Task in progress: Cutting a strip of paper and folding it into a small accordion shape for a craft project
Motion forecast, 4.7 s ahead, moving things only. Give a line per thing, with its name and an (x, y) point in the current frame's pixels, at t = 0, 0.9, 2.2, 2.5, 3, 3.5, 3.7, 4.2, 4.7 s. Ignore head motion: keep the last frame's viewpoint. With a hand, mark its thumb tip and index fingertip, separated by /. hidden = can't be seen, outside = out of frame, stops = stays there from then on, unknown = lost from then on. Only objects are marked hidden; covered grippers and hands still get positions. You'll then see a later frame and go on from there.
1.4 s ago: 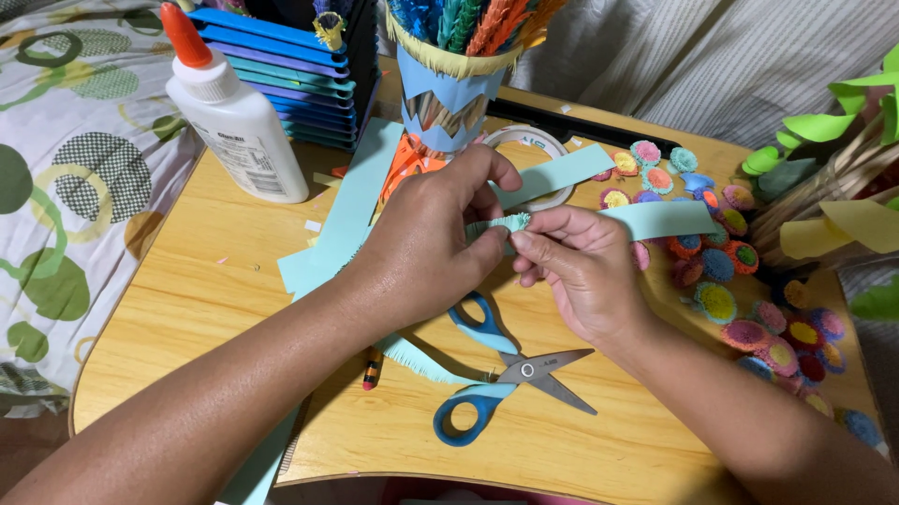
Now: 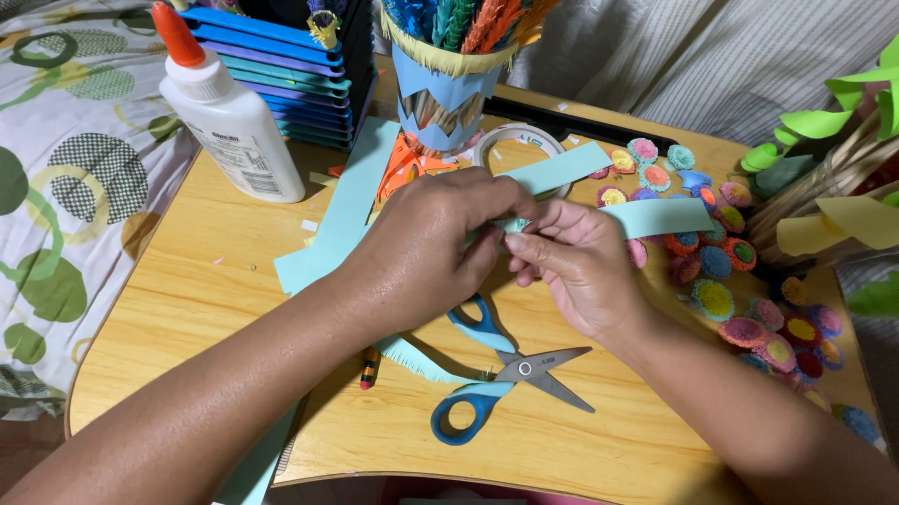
left hand: (486, 238)/(532, 219) (483, 225)/(532, 211) (499, 235)/(515, 181) (495, 236)/(520, 194) (489, 238)/(537, 226) (484, 237)/(534, 224) (475, 220)/(512, 210) (481, 222)/(518, 212) (489, 227)/(507, 185)

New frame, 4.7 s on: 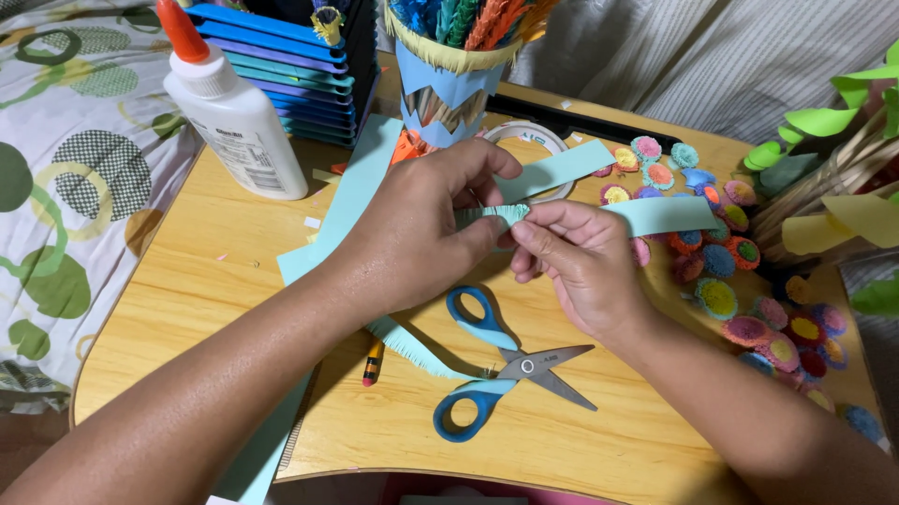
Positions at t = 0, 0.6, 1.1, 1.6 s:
left hand: (493, 224)/(512, 182) (495, 229)/(512, 206) (500, 231)/(515, 216) (498, 227)/(516, 203)

